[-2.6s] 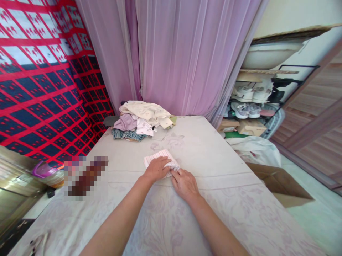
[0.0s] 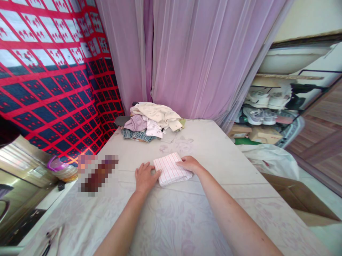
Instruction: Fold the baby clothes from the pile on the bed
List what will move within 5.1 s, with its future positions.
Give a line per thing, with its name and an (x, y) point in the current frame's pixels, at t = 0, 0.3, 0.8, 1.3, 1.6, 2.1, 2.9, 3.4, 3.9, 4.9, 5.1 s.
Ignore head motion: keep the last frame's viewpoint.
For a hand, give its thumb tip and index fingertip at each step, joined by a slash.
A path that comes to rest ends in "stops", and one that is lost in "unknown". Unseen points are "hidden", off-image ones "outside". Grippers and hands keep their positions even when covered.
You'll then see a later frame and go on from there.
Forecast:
pink striped baby garment: (173, 169) (176, 168) (181, 163) (183, 161) (183, 161) (183, 161) (182, 162) (204, 132) (220, 140) (223, 139) (223, 141)
left hand: (159, 171)/(155, 169) (161, 168)/(161, 164) (167, 170)/(169, 168) (170, 175)/(171, 175) (170, 176)/(172, 176) (168, 178)/(174, 175) (166, 173)/(169, 170) (162, 170)/(161, 165) (163, 170)/(161, 165) stops
right hand: (177, 163)/(180, 165) (181, 164)/(182, 163) (183, 166)/(179, 161) (177, 171)/(175, 174) (171, 162)/(167, 156) (170, 163)/(166, 157) (188, 163)/(187, 162) (210, 131)/(210, 127) (228, 142)/(228, 137) (214, 141)/(212, 141) (214, 141)/(212, 141)

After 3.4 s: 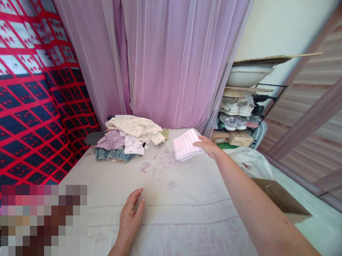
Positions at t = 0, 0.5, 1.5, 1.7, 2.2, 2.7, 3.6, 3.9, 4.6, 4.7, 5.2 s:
pink striped baby garment: (187, 145) (203, 150) (206, 150) stops
cream patterned long-sleeve baby shirt: (136, 127) (136, 127) (136, 127) (136, 127) (136, 127) (136, 127) (136, 127) (138, 128) (158, 176) stops
left hand: (143, 199)/(142, 191) (144, 199)/(142, 192) (144, 200)/(145, 192) (144, 199)/(145, 192) (144, 199)/(147, 193) (146, 200)/(149, 197) (134, 145)/(137, 138) (134, 148)/(138, 141) (146, 170)/(145, 179) (137, 170)/(136, 172) (138, 176)/(137, 175)
right hand: (192, 144)/(193, 139) (211, 152)/(210, 147) (198, 152)/(196, 152) (197, 153)/(196, 152) (180, 172)/(178, 166) (175, 185)/(171, 181) (181, 178)/(177, 179) stops

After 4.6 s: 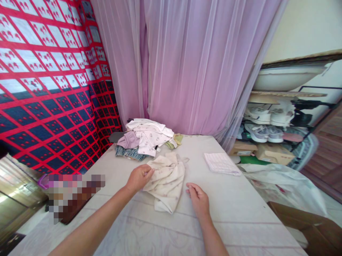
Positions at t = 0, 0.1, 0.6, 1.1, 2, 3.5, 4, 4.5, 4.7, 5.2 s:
cream patterned long-sleeve baby shirt: (166, 179) (165, 179) (165, 179) (165, 178) (167, 179) (172, 187) (172, 185) (168, 193) (177, 193) (183, 185)
left hand: (154, 170)/(152, 179) (147, 169)/(146, 171) (148, 175)/(147, 174) (148, 170)/(149, 169) (150, 186)/(156, 182) (166, 190)/(168, 191) (141, 180)/(144, 177) (148, 186)/(149, 164) (155, 189)/(159, 179) (136, 167)/(141, 164)
right hand: (189, 185)/(186, 185) (189, 185)/(186, 185) (189, 185)/(186, 185) (189, 184)/(187, 182) (174, 194)/(168, 192) (198, 165)/(192, 162) (158, 184)/(153, 178) (165, 182)/(165, 188) (181, 176)/(176, 176) (219, 169)/(217, 168)

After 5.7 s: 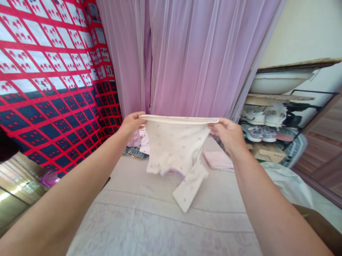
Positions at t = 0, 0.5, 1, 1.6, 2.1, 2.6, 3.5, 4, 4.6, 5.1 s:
cream patterned long-sleeve baby shirt: (176, 146) (171, 158) (170, 185) (172, 188) (170, 186) (170, 189) (170, 188) (171, 188) (170, 188) (169, 184)
left hand: (149, 119)/(147, 112) (140, 171)/(143, 170) (139, 210)/(141, 215) (152, 156)/(158, 153) (140, 153)/(142, 157) (138, 159)/(137, 160) (144, 161)/(143, 162) (150, 158)/(149, 158) (156, 163)/(159, 158) (164, 187)/(164, 176)
right hand: (213, 122)/(210, 120) (206, 172)/(201, 175) (205, 210)/(201, 214) (204, 167)/(200, 161) (196, 155)/(194, 156) (197, 160)/(194, 159) (216, 155)/(217, 156) (187, 156)/(189, 158) (183, 162)/(181, 157) (180, 183)/(180, 174)

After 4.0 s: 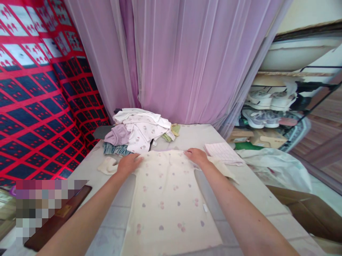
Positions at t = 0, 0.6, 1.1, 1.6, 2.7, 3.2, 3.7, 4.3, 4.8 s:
left hand: (141, 158)/(140, 158) (149, 164)/(152, 157) (160, 195)/(159, 180) (132, 216)/(131, 211) (158, 244)/(162, 229) (157, 244)/(161, 226) outside/(171, 238) stops
right hand: (185, 152)/(187, 153) (181, 159)/(179, 153) (179, 187)/(178, 175) (210, 210)/(212, 217) (185, 226)/(184, 223) (188, 217)/(186, 218) (169, 180)/(166, 180) (159, 161)/(158, 156) (151, 164)/(151, 158)

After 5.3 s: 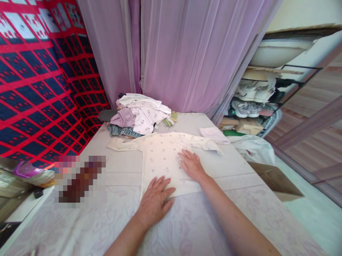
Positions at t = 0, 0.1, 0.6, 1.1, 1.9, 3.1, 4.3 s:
left hand: (171, 202)/(175, 191) (171, 201)/(175, 190) (171, 200)/(175, 188) (168, 190)/(169, 182) (114, 146)/(112, 145) (101, 150)/(100, 150) (141, 137)/(143, 125)
right hand: (181, 162)/(178, 155) (183, 162)/(180, 155) (179, 173)/(176, 163) (178, 178)/(177, 166) (178, 179)/(177, 167) stops

